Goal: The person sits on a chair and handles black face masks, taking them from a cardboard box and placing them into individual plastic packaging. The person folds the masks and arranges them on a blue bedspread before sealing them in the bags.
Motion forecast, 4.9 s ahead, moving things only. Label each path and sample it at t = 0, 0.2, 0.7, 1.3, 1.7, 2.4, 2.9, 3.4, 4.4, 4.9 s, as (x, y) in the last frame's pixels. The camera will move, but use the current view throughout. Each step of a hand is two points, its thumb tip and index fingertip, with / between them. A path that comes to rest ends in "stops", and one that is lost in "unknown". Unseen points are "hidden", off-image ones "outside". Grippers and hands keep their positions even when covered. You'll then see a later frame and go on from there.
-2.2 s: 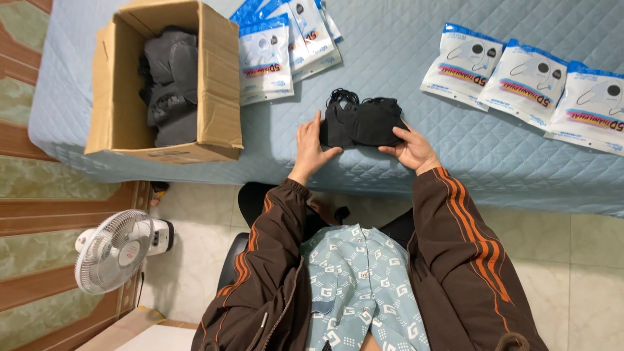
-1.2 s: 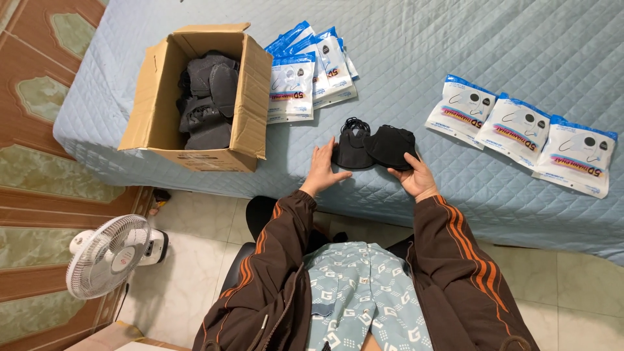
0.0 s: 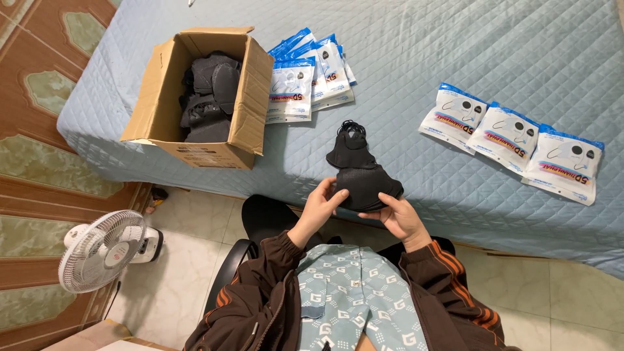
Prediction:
stack of black face masks: (368, 188) (372, 196) (377, 200) (436, 193) (433, 195) (418, 192) (390, 198) (389, 201) (417, 200) (410, 201)
black face mask: hidden (368, 194) (368, 197) (355, 150) (353, 150) (355, 152) (355, 152) (355, 152) hidden hidden
black face mask: hidden hidden hidden hidden hidden hidden (387, 195) (379, 193) (355, 153) (353, 151)
left hand: (346, 190)/(343, 184) (346, 200)/(339, 198) (338, 194)/(340, 197) (338, 155)/(339, 150) (336, 153)/(330, 147) (348, 160)/(342, 150) (369, 206)/(370, 199) (358, 204)/(352, 203) (343, 164)/(336, 149) (340, 160)/(327, 144)
right hand: (380, 195)/(371, 179) (382, 206)/(374, 192) (389, 210)/(385, 202) (452, 204)/(444, 196) (448, 207)/(440, 197) (431, 206)/(426, 197) (401, 209)/(394, 199) (400, 209)/(392, 200) (431, 209)/(421, 202) (425, 210)/(415, 202)

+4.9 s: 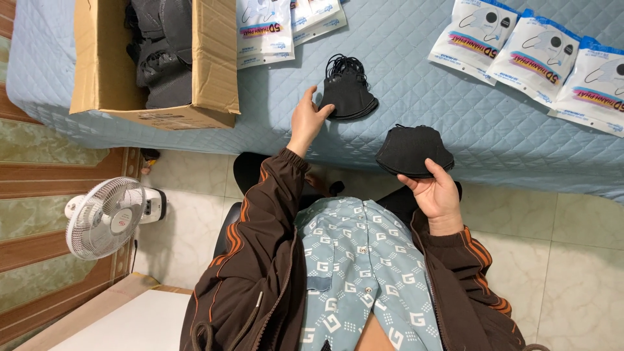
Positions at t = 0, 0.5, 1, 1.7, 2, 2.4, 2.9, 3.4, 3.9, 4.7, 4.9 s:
stack of black face masks: (414, 151) (400, 152) (399, 152) (405, 149) (422, 140) (421, 148) (415, 148) (403, 150) (409, 150) (417, 153) (413, 154)
black face mask: hidden (398, 150) (391, 145) (374, 128) (348, 66) (348, 97) (351, 98) (351, 98) hidden hidden hidden
black face mask: hidden hidden hidden hidden hidden hidden (414, 146) (398, 143) (362, 114) (347, 97) (347, 98)
left hand: (332, 107)/(315, 89) (371, 143)/(373, 136) (366, 152)/(360, 150) (349, 142)/(352, 143) (324, 91)/(321, 69) (328, 105)/(323, 88) (335, 106)/(318, 86) (371, 145)/(372, 139) (338, 125)/(340, 121) (325, 103)/(322, 89) (323, 105)/(320, 92)
right hand: (430, 161)/(420, 152) (422, 160)/(405, 151) (409, 165)/(402, 151) (407, 161)/(404, 150) (430, 153)/(426, 149) (433, 162)/(427, 153) (427, 162)/(420, 154) (412, 158)/(406, 147) (420, 158)/(413, 150) (431, 161)/(422, 156) (425, 162)/(418, 156)

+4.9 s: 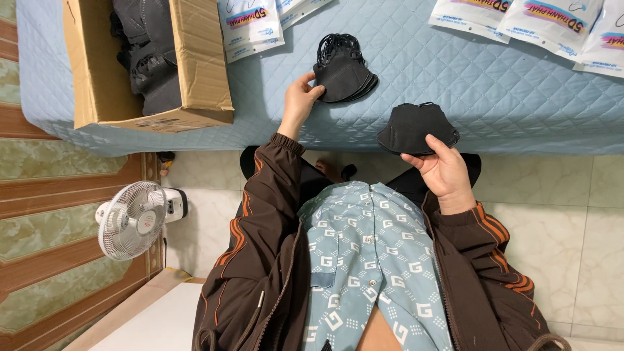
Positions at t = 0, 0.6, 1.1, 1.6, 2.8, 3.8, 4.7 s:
stack of black face masks: (417, 130) (414, 124) (385, 131) (389, 132) (414, 128) (409, 128) (401, 131)
black face mask: hidden hidden (382, 129) (380, 128) (337, 50) (347, 79) (347, 79)
black face mask: hidden hidden hidden hidden hidden (407, 126) (392, 126)
left hand: (320, 87)/(316, 74) (328, 77)/(317, 60) (363, 134)/(362, 130) (357, 135)/(351, 125) (318, 72)/(309, 49) (327, 90)/(310, 68) (364, 129)/(360, 132)
right hand: (432, 137)/(423, 131) (423, 136)/(418, 129) (411, 133)/(391, 127) (406, 140)/(399, 128) (431, 135)/(426, 128) (445, 129)/(424, 126) (419, 141)/(411, 129)

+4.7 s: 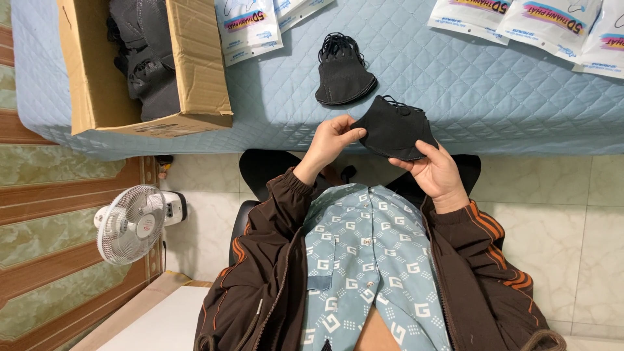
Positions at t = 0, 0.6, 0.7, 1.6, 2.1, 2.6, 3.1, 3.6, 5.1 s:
stack of black face masks: (401, 132) (408, 128) (410, 127) (413, 127) (406, 128) (403, 132) (410, 135) (407, 128) (404, 131)
black face mask: (392, 127) (337, 78) (335, 86) (346, 80) (346, 80) (346, 80) (346, 80) hidden hidden
black face mask: hidden hidden hidden hidden (404, 127) (393, 129) (380, 119) (347, 47) (344, 79)
left hand: (364, 130)/(359, 133) (309, 93)/(311, 86) (307, 94)/(309, 86) (321, 90)/(315, 78) (349, 108)/(352, 96) (362, 125)/(362, 116) (347, 120)/(349, 116) (315, 68)/(315, 57) (366, 126)/(364, 117)
right hand: (420, 142)/(411, 130) (427, 139)/(420, 131) (429, 138)/(424, 130) (432, 139)/(427, 131) (437, 133)/(418, 128) (417, 143)/(409, 131) (416, 143)/(411, 134) (424, 141)/(419, 132) (414, 143)/(413, 132)

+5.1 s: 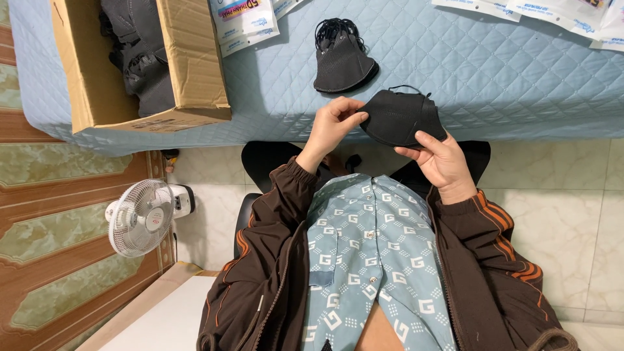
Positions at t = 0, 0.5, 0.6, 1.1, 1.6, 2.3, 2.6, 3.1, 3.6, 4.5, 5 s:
stack of black face masks: (408, 120) (408, 120) (408, 120) (408, 121) (404, 123) (400, 123) (400, 125) (412, 119) (428, 97) (395, 115) (402, 118)
black face mask: (398, 117) (357, 60) (337, 38) (343, 68) (348, 68) (350, 70) (350, 70) hidden hidden hidden hidden
black face mask: hidden hidden hidden hidden hidden (398, 122) (393, 121) (367, 89) (349, 68) (346, 68) hidden
black face mask: hidden hidden hidden hidden hidden hidden hidden hidden (426, 96) (380, 110) (363, 97)
left hand: (368, 115)/(366, 107) (323, 76)/(324, 71) (307, 64)/(309, 62) (317, 81)/(312, 67) (323, 79)/(324, 71) (362, 117)/(365, 104) (366, 123)/(362, 122) (342, 94)/(341, 87) (324, 81)/(319, 70) (355, 114)/(352, 118) (336, 95)/(340, 89)
right hand: (419, 133)/(417, 121) (426, 127)/(422, 126) (427, 127)/(424, 129) (430, 128)/(423, 120) (428, 129)/(419, 121) (429, 127)/(415, 116) (435, 124)/(413, 117) (441, 121)/(432, 113) (458, 104)/(454, 94) (406, 127)/(402, 113) (414, 128)/(409, 119)

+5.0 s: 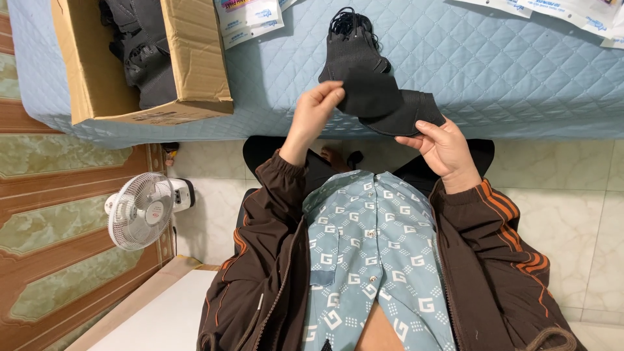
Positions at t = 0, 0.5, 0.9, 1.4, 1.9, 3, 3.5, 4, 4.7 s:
stack of black face masks: (407, 114) (413, 108) (410, 109) (406, 112) (412, 115) (404, 113) (402, 126) (402, 127) (408, 127)
black face mask: (369, 92) (355, 61) (353, 62) (353, 62) (353, 62) hidden hidden hidden hidden
black face mask: hidden (411, 107) (408, 108) (399, 110) (390, 103) (354, 66) stops
black face mask: hidden hidden hidden hidden hidden (403, 112) (396, 122) (395, 126) (390, 123)
left hand: (340, 90)/(345, 83) (327, 69)/(328, 62) (331, 72)/(320, 59) (373, 109)/(366, 105) (362, 95)/(361, 94) (370, 96)/(373, 97) (372, 122)/(373, 118) (376, 128)/(377, 124) (369, 117)/(373, 107)
right hand: (418, 124)/(414, 115) (431, 123)/(456, 142) (427, 124)/(441, 141) (424, 125)/(420, 118) (435, 118)/(427, 115) (430, 119)/(425, 112) (434, 119)/(417, 107) (425, 128)/(414, 114) (419, 127)/(415, 109)

